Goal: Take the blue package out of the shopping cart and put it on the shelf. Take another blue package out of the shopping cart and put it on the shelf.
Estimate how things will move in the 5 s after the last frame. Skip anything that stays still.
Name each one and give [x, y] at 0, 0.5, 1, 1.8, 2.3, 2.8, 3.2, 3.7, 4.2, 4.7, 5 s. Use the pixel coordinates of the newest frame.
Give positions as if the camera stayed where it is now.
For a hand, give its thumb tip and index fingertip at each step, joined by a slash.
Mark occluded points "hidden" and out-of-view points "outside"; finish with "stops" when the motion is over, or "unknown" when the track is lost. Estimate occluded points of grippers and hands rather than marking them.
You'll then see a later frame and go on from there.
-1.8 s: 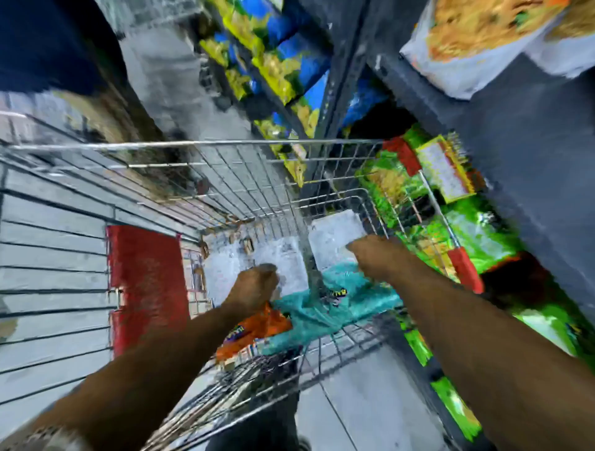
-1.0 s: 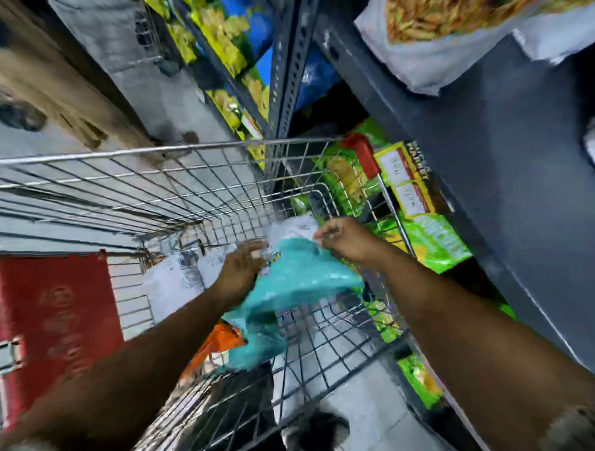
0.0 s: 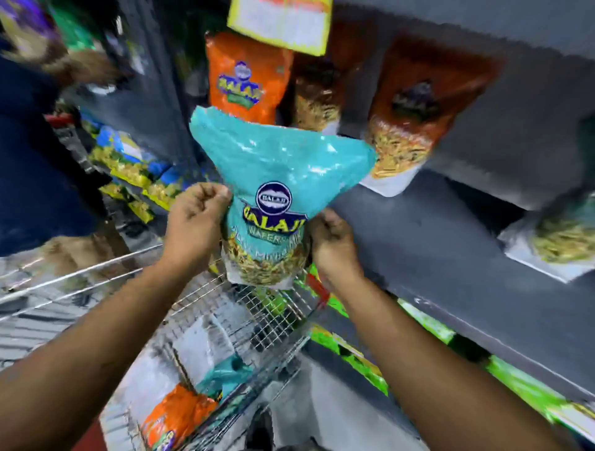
teal Balaji snack package: [272, 197] outside outside hidden hidden hidden hidden hidden outside stops
teal Balaji snack package: [216, 361] [216, 361] [216, 361] [216, 361] [216, 361] [216, 364] [213, 354] [207, 291] [398, 190] outside outside
left hand: [229, 192]/[238, 193] [589, 258]/outside outside [187, 315]/[191, 318] [177, 365]/[179, 363] [197, 364]/[194, 359] [182, 366]/[185, 361] [191, 315]/[193, 308] [364, 227]/[364, 236] outside outside
right hand: [305, 220]/[298, 225] outside outside [288, 304]/[280, 292] [234, 332]/[227, 333] [242, 349]/[215, 358] [227, 347]/[219, 347] [245, 289]/[247, 275] [442, 232]/[432, 250] outside outside

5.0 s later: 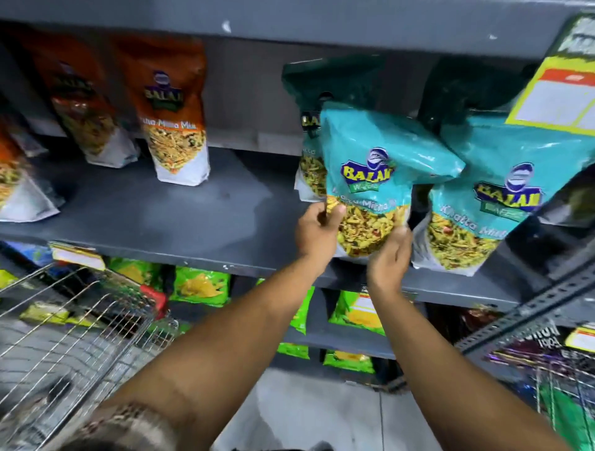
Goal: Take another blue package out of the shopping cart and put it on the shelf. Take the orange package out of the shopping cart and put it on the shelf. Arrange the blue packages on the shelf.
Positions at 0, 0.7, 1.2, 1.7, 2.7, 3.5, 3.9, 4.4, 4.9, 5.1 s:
orange Balaji snack package: outside outside outside outside [71, 160] [68, 153] [79, 151] [104, 153] [89, 160] [89, 160]
left hand: [347, 205]/[342, 213] outside outside outside [15, 174]/[31, 173] [99, 218]/[68, 183] [114, 217]/[82, 187] [114, 223]/[100, 200] [232, 275]/[220, 224] [334, 264]/[317, 212]
right hand: [399, 227]/[401, 221] [47, 374]/[39, 369] outside outside [94, 140]/[81, 135] [75, 98]/[75, 110] [40, 49]/[78, 61] [123, 194]/[120, 189] [277, 243]/[313, 241] [353, 252]/[391, 244]

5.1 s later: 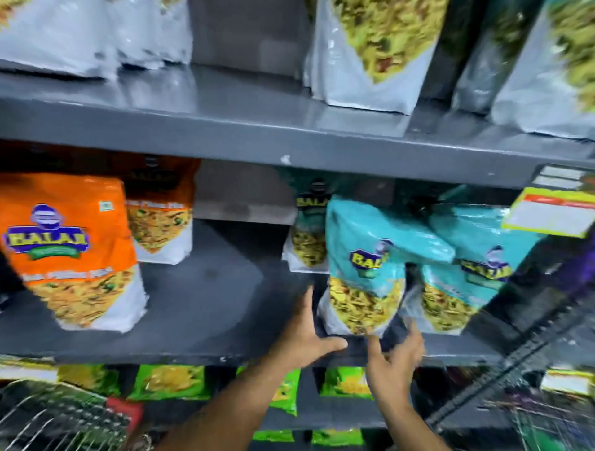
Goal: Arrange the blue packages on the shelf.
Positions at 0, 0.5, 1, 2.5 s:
teal Balaji snack package: [370, 265] [326, 270] [329, 265] [336, 266]
left hand: [350, 344]/[321, 287] [317, 342]/[304, 308] [319, 342]/[301, 304] [466, 358]/[427, 298]
right hand: [364, 328]/[393, 314] [360, 311]/[387, 286] [374, 201]/[371, 188] outside

